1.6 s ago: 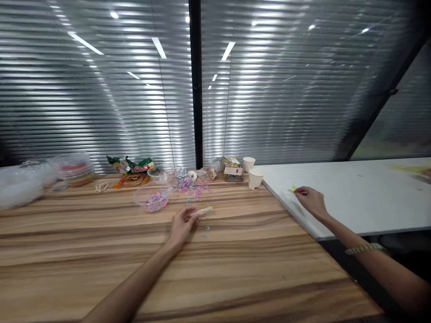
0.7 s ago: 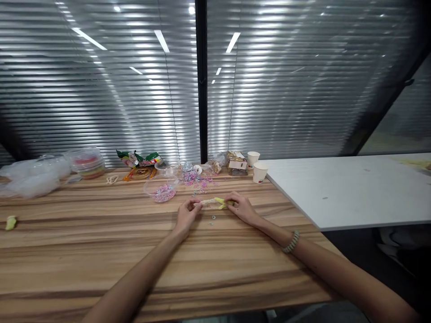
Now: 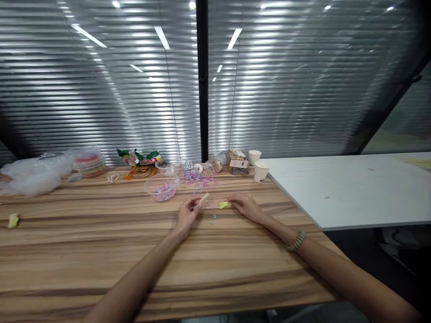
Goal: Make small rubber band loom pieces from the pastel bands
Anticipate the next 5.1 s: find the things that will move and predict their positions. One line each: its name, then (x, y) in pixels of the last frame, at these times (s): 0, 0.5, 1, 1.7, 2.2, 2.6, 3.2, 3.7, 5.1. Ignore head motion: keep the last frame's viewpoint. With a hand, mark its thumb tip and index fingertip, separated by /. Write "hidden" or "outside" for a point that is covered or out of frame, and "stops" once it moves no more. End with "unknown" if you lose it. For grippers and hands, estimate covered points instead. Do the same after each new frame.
pale pink folded cloth piece: (203, 200) (199, 201) (197, 200) (162, 209) (100, 214) (34, 220) stops
yellow folded cloth piece: (224, 205) (225, 204) (227, 196) (226, 197) (225, 198) (221, 204) (219, 209) (220, 214) (227, 205)
left hand: (203, 205)/(203, 199) (203, 203)/(203, 206) (203, 200)/(205, 201) (164, 213)/(166, 215) unknown
right hand: (232, 202)/(226, 201) (231, 204)/(225, 202) (233, 201)/(230, 197) (234, 201)/(228, 197) (232, 201)/(227, 197) (228, 207)/(222, 201) (225, 209)/(217, 208) (220, 218)/(216, 214) (222, 212)/(221, 206)

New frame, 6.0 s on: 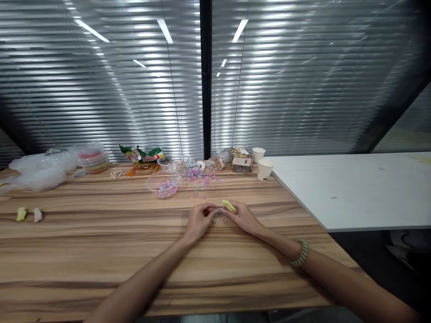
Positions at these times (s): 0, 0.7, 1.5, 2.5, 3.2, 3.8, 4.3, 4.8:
yellow folded cloth piece: (229, 205) (230, 206) (226, 202) (224, 201) (219, 213) (220, 209) (220, 211) (227, 206)
left hand: (218, 210)/(218, 207) (222, 215)/(223, 217) (213, 204)/(215, 200) (224, 213)/(228, 217) (217, 205)/(218, 212) (215, 204)/(219, 206) (221, 212)/(221, 204) (221, 213)/(223, 212)
right hand: (223, 209)/(226, 214) (225, 211)/(228, 215) (226, 207)/(220, 203) (228, 206)/(226, 212) (226, 214)/(222, 216) (227, 213)/(224, 215) (226, 215)/(221, 216) (226, 208)/(225, 207)

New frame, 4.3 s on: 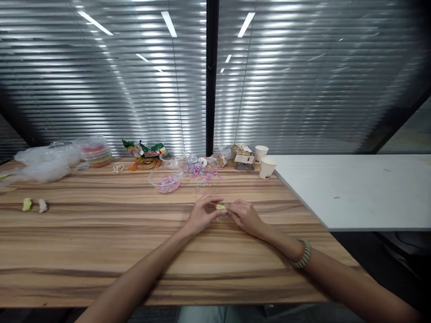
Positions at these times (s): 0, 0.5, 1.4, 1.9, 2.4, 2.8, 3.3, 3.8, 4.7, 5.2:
yellow folded cloth piece: (221, 207) (228, 202) (233, 193) (231, 201) (231, 205) (235, 200) (231, 201) (222, 208) (227, 198) (222, 209)
small pastel rubber band: hidden hidden (196, 194) (219, 207) (221, 209) (226, 208) (219, 205) (220, 204) (224, 208) (217, 209)
left hand: (222, 208)/(222, 200) (223, 209)/(225, 208) (195, 196)/(196, 197) (221, 204)/(219, 208) (223, 207)/(220, 212) (225, 209)/(223, 217) (218, 202)/(222, 197) (225, 214)/(223, 200) (223, 208)/(224, 222) (217, 201)/(219, 206)
right hand: (227, 211)/(222, 212) (227, 204)/(227, 203) (233, 195)/(229, 199) (223, 211)/(223, 206) (223, 211)/(226, 213) (228, 204)/(231, 208) (226, 206)/(223, 207) (226, 211)/(221, 214) (231, 201)/(228, 203) (229, 211)/(221, 211)

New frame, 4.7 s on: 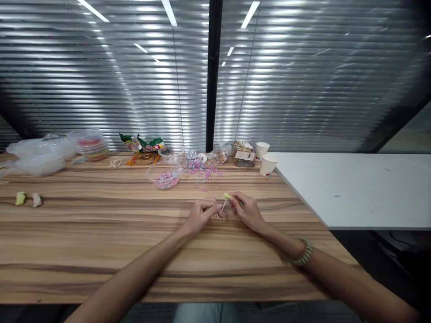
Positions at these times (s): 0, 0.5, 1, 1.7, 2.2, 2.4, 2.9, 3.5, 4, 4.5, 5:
yellow folded cloth piece: (227, 196) (221, 206) (219, 205) (219, 204) (220, 203) (220, 204) (226, 205) (223, 200) stops
small pastel rubber band: (224, 205) (217, 206) (219, 209) (216, 203) (212, 200) hidden hidden hidden hidden hidden hidden
left hand: (223, 206)/(224, 220) (216, 198)/(219, 204) (218, 199)/(224, 201) (217, 198)/(222, 204) (209, 192)/(210, 190) (222, 208)/(221, 199) (221, 205)/(222, 208) (218, 200)/(220, 201) (218, 202)/(219, 202) (220, 203)/(222, 208) (218, 201)/(217, 200)
right hand: (231, 198)/(228, 201) (229, 209)/(221, 208) (229, 209)/(219, 205) (225, 206)/(224, 211) (225, 206)/(226, 209) (225, 206)/(225, 209) (224, 207)/(224, 206) (227, 202)/(227, 200) (229, 201)/(227, 202) (226, 205)/(224, 206) (227, 204)/(227, 203)

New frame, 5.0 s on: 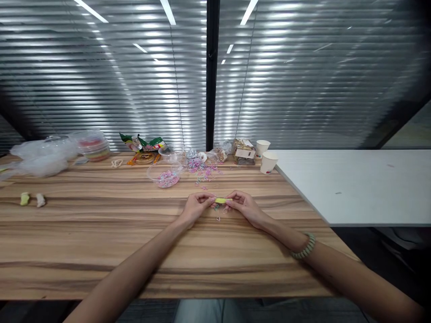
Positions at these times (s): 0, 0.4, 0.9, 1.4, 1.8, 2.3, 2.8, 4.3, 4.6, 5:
left hand: (218, 199)/(217, 198) (220, 204)/(220, 202) (218, 200)/(218, 198) (218, 201)/(217, 199) (217, 200)/(217, 196) (216, 198)/(215, 195) (214, 196)/(213, 196) (220, 204)/(223, 202) (219, 204)/(224, 204) (221, 205)/(222, 206)
right hand: (226, 202)/(227, 201) (224, 205)/(222, 205) (225, 202)/(224, 200) (224, 200)/(226, 202) (226, 200)/(227, 202) (229, 195)/(228, 197) (232, 194)/(230, 196) (226, 204)/(224, 203) stops

